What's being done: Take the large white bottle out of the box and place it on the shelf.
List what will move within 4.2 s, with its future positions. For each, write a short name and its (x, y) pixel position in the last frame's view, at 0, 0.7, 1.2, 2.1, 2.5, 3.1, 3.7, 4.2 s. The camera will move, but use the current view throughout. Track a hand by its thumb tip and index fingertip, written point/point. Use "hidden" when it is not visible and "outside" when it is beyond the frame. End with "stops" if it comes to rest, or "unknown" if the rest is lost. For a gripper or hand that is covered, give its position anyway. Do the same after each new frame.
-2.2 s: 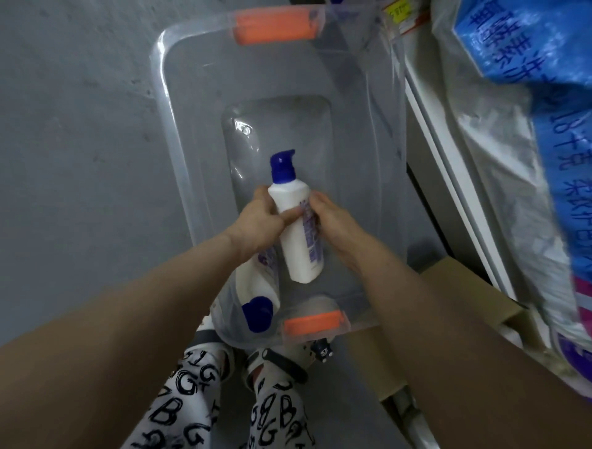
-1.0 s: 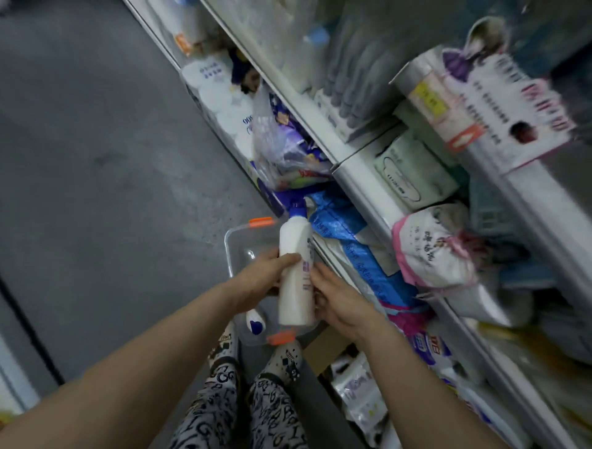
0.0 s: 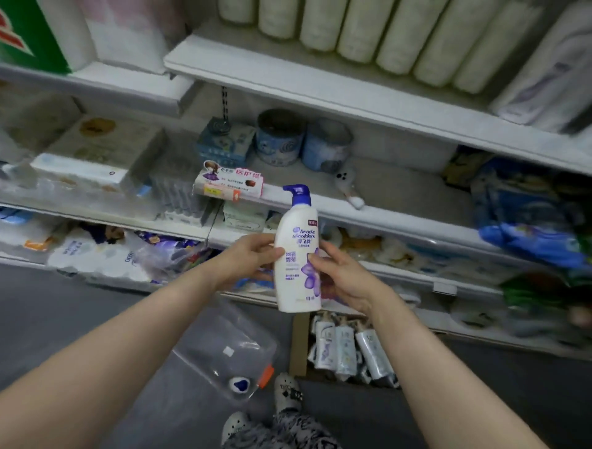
white shampoo bottle with blue pump: (298, 252) (519, 280) outside outside outside outside outside outside
left hand: (282, 252)/(288, 245) (508, 273)/(518, 255) outside outside outside outside outside outside
right hand: (304, 258)/(302, 244) (537, 297)/(530, 276) outside outside outside outside outside outside

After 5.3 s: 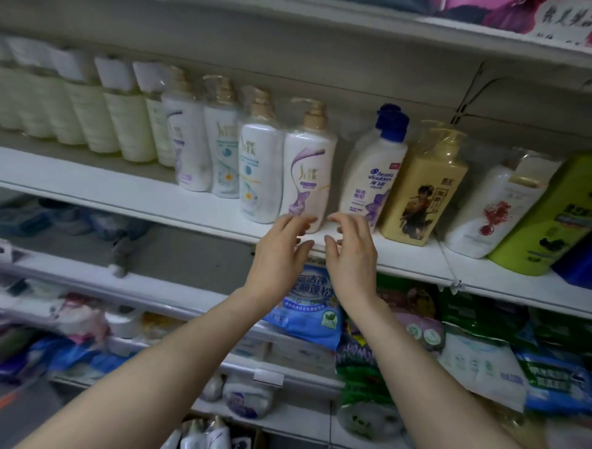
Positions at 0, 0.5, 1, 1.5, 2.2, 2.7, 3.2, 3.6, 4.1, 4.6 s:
left hand: (307, 240)/(314, 219) (63, 279)/(61, 251) outside outside outside outside outside outside outside/(17, 444) outside
right hand: (329, 239)/(330, 218) (112, 284)/(106, 260) outside outside outside outside outside outside outside (9, 448)/outside

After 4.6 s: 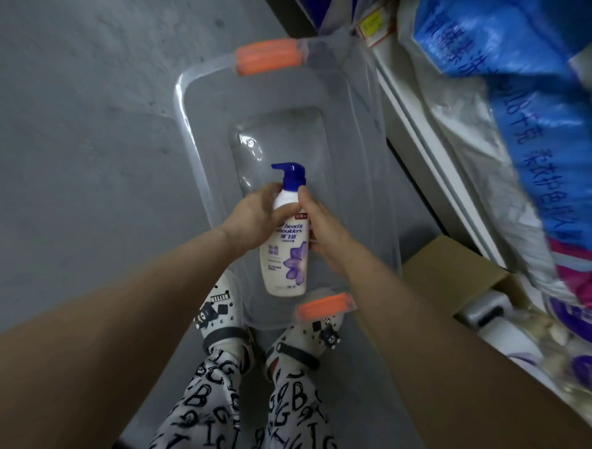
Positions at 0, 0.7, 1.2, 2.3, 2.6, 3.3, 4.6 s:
white shampoo bottle with blue pump: (286, 236) (442, 335) hidden hidden hidden hidden hidden

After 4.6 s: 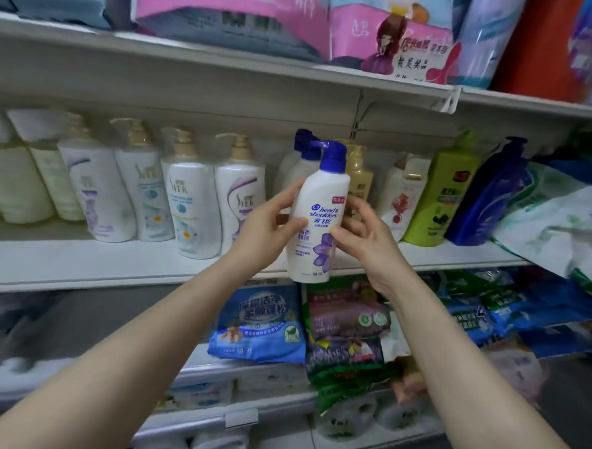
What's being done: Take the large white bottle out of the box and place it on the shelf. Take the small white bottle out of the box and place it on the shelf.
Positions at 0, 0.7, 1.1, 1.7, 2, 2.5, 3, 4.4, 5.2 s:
white shampoo bottle with blue pump: (317, 218) (315, 211) (310, 206) (305, 198) (301, 193) (301, 192) (294, 195) stops
left hand: (304, 221)/(307, 179) (304, 231)/(298, 185) (290, 267)/(301, 221) (288, 258)/(296, 211) (288, 252)/(291, 207) (279, 260)/(289, 218) (203, 323)/(212, 289) outside outside
right hand: (331, 231)/(338, 199) (317, 237)/(330, 202) (309, 250)/(333, 206) (303, 239)/(324, 200) (299, 229)/(318, 196) (302, 231)/(317, 199) (241, 304)/(238, 265) outside outside

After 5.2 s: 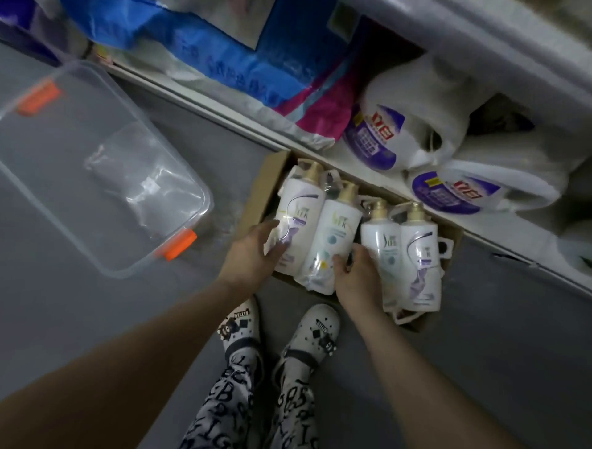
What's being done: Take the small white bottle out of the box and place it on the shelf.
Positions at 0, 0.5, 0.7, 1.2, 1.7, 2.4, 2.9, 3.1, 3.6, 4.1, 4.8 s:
wrapped twin pack of white gold-pump bottles: (313, 231) (312, 231) (314, 236) (333, 265) outside hidden hidden hidden hidden hidden hidden
left hand: (289, 240)/(278, 223) (305, 226)/(290, 218) (306, 229)/(287, 220) (317, 268)/(299, 245) unknown
right hand: (337, 254)/(346, 247) (330, 233)/(339, 236) (329, 237)/(337, 243) (364, 273)/(378, 267) unknown

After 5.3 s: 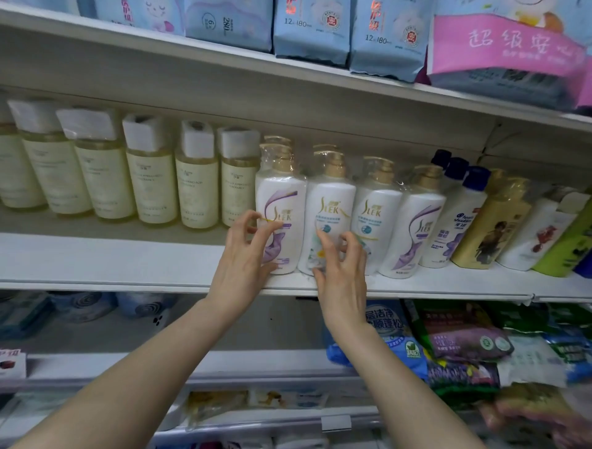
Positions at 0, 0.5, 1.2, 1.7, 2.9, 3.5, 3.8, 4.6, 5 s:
wrapped twin pack of white gold-pump bottles: (302, 218) (304, 212) (307, 206) (307, 206) hidden hidden hidden hidden hidden
left hand: (272, 266)/(278, 225) (267, 257)/(278, 220) (271, 281)/(279, 251) (274, 374)/(278, 348) outside outside outside outside outside
right hand: (318, 274)/(322, 232) (317, 269)/(319, 229) (306, 281)/(307, 252) (299, 379)/(297, 349) outside outside outside outside outside

